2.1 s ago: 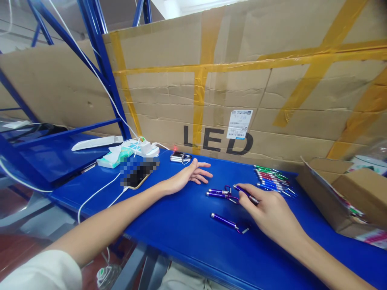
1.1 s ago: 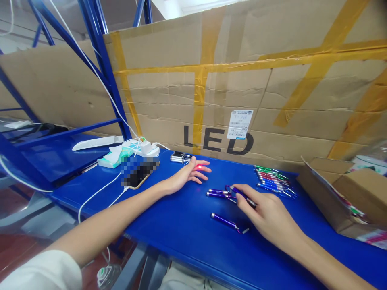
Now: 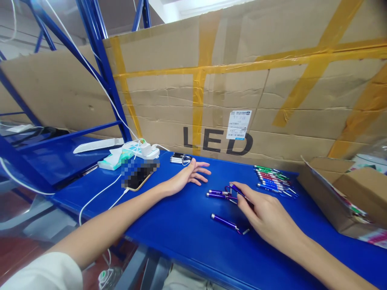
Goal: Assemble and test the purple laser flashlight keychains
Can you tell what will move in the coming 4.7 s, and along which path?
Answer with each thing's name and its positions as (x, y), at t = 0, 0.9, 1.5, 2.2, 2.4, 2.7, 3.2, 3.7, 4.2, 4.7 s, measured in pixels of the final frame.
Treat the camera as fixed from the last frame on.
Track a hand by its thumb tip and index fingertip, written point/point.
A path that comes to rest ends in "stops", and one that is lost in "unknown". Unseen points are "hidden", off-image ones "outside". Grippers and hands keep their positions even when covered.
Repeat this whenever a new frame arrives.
purple laser flashlight keychain: (242, 195) (237, 198) (236, 198) (238, 198) (238, 199) (238, 199) (238, 199) (226, 208) (223, 215) (226, 219)
right hand: (239, 194)/(229, 184) (235, 199)/(224, 189) (234, 199)/(223, 192) (235, 197)/(225, 192) (234, 197)/(223, 191) (234, 198)/(224, 191) (234, 198)/(224, 191) (228, 208)/(219, 208) (223, 219)/(216, 215) (228, 211)/(219, 212)

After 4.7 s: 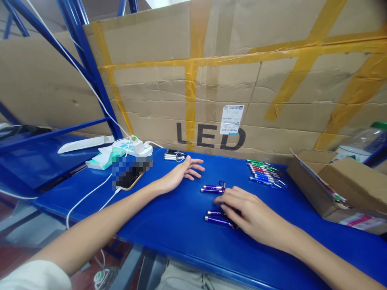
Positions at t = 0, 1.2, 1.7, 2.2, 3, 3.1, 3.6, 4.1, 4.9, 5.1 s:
purple laser flashlight keychain: (211, 191) (219, 200) (225, 184) (236, 179) (231, 187) (232, 188) (236, 187) (234, 191) stops
right hand: (221, 205)/(213, 206) (224, 200)/(221, 202) (230, 188)/(221, 182) (233, 182)/(227, 182) (230, 189)/(224, 191) (229, 190)/(225, 194) (231, 186)/(227, 189) (230, 190)/(225, 193) stops

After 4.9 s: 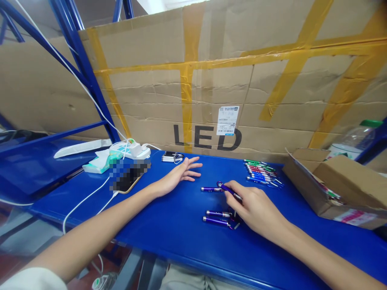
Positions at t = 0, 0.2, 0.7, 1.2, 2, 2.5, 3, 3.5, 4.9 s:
right hand: (226, 192)/(223, 194) (226, 193)/(223, 195) (226, 192)/(222, 194) (227, 192)/(222, 193) (226, 195)/(226, 202) (229, 189)/(226, 193) (226, 192)/(224, 199) (226, 190)/(225, 196) (228, 189)/(221, 187)

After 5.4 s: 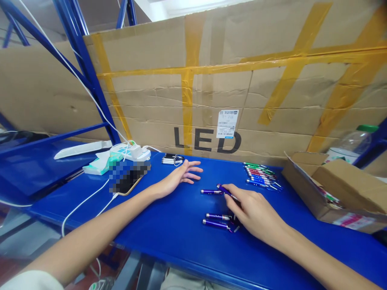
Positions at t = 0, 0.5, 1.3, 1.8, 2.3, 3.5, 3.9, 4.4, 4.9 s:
purple laser flashlight keychain: (230, 194) (230, 194) (229, 196) (225, 198) (216, 208) stops
purple laser flashlight keychain: (211, 192) (211, 192) (211, 192) (211, 192) (211, 192) (222, 203) (224, 205) (229, 190) (235, 182)
right hand: (226, 194)/(220, 191) (226, 193)/(220, 190) (226, 196)/(218, 192) (222, 200)/(217, 199) (217, 210)/(214, 211) (223, 200)/(223, 205) (222, 201)/(224, 206) (226, 192)/(222, 189) (231, 186)/(226, 183)

